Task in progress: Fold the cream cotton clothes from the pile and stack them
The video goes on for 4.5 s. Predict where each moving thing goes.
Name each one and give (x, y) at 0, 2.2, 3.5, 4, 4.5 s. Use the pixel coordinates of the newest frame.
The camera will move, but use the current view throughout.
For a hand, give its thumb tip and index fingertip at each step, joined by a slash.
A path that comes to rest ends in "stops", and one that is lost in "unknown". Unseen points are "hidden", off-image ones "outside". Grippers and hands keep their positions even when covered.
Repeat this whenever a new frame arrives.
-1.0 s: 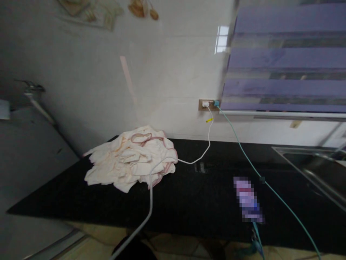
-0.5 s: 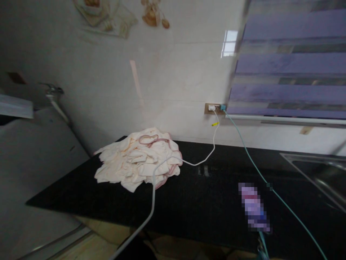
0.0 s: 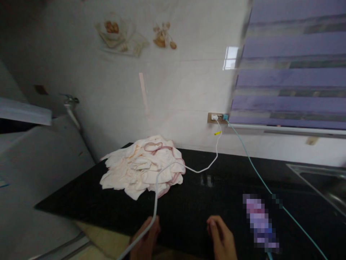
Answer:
cream cotton pants: hidden hidden (187, 190) (195, 195) (190, 200)
right hand: (209, 219)/(205, 228) (205, 190)/(204, 197) (212, 185)/(212, 181) (223, 184)/(221, 179) (189, 227)/(191, 196)

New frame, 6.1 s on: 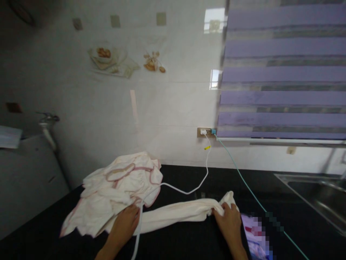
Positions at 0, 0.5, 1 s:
cream cotton pants: (173, 213) (186, 220) (187, 220)
left hand: (140, 211)/(141, 214) (186, 239)/(188, 245) (188, 236)/(190, 243)
right hand: (216, 209)/(221, 209) (221, 213)/(225, 207) (226, 211)/(223, 213)

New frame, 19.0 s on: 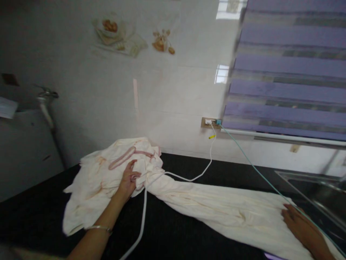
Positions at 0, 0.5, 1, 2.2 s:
cream cotton pants: (230, 211) (229, 209) (236, 214) (238, 223)

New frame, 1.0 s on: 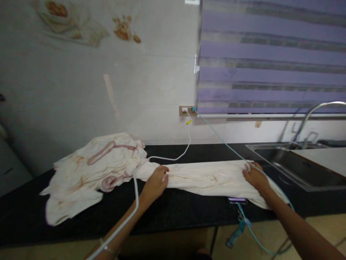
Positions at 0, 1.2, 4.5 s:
cream cotton pants: (208, 179) (212, 187) (220, 194)
left hand: (166, 177)/(167, 172) (192, 215)/(204, 203) (202, 184)/(202, 181)

